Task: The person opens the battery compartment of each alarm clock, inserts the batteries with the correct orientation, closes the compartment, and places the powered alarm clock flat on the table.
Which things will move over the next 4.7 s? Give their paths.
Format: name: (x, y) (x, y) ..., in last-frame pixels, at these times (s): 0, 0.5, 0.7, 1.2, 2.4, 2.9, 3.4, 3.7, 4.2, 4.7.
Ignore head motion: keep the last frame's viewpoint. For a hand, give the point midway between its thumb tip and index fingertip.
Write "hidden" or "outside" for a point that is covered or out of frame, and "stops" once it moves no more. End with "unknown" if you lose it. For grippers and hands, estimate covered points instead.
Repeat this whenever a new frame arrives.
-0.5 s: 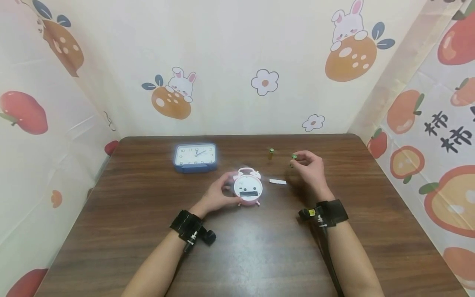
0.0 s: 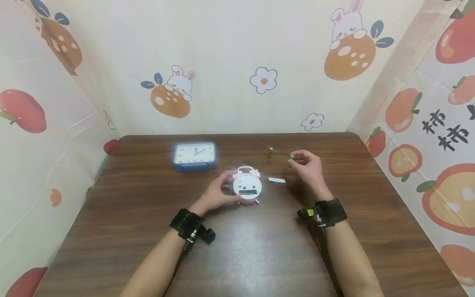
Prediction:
green and gold battery: (292, 158) (289, 159) (287, 159) (284, 160) (277, 164) (276, 166) (274, 166) (273, 167) (270, 168) (268, 170)
right hand: (291, 158) (289, 159) (287, 160) (284, 161) (277, 166) (275, 167) (275, 167) (273, 168) (270, 170) (267, 172)

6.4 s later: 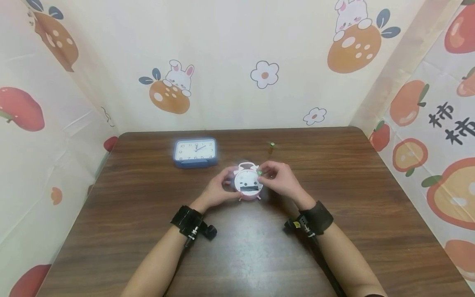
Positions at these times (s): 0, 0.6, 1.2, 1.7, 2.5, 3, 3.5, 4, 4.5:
green and gold battery: (260, 174) (255, 179) (253, 182) (252, 182) (252, 186) stops
right hand: (258, 176) (254, 182) (251, 186) (249, 185) (245, 189) (244, 189) (244, 194) stops

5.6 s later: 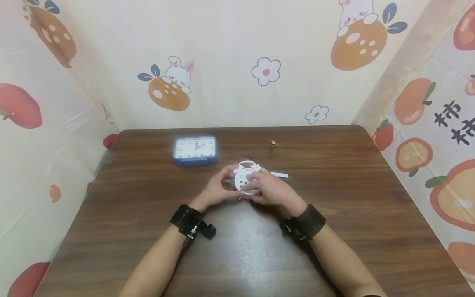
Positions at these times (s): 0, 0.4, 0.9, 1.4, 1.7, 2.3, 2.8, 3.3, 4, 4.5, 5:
right hand: (248, 195) (248, 195) (249, 190) (255, 185) (263, 178) (273, 172) (278, 171) (279, 175) (280, 178) stops

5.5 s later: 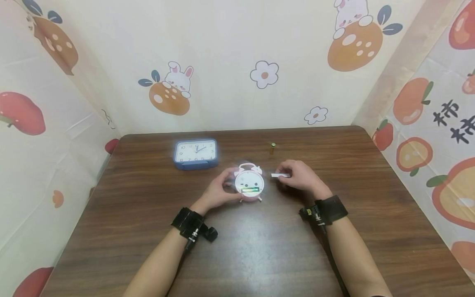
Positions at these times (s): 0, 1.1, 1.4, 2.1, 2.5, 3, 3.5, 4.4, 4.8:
white battery compartment cover: (280, 175) (261, 184) (256, 188) (251, 188) stops
right hand: (279, 177) (259, 187) (254, 190) (251, 192) (252, 192) (252, 193) (252, 192) (249, 184) (248, 179)

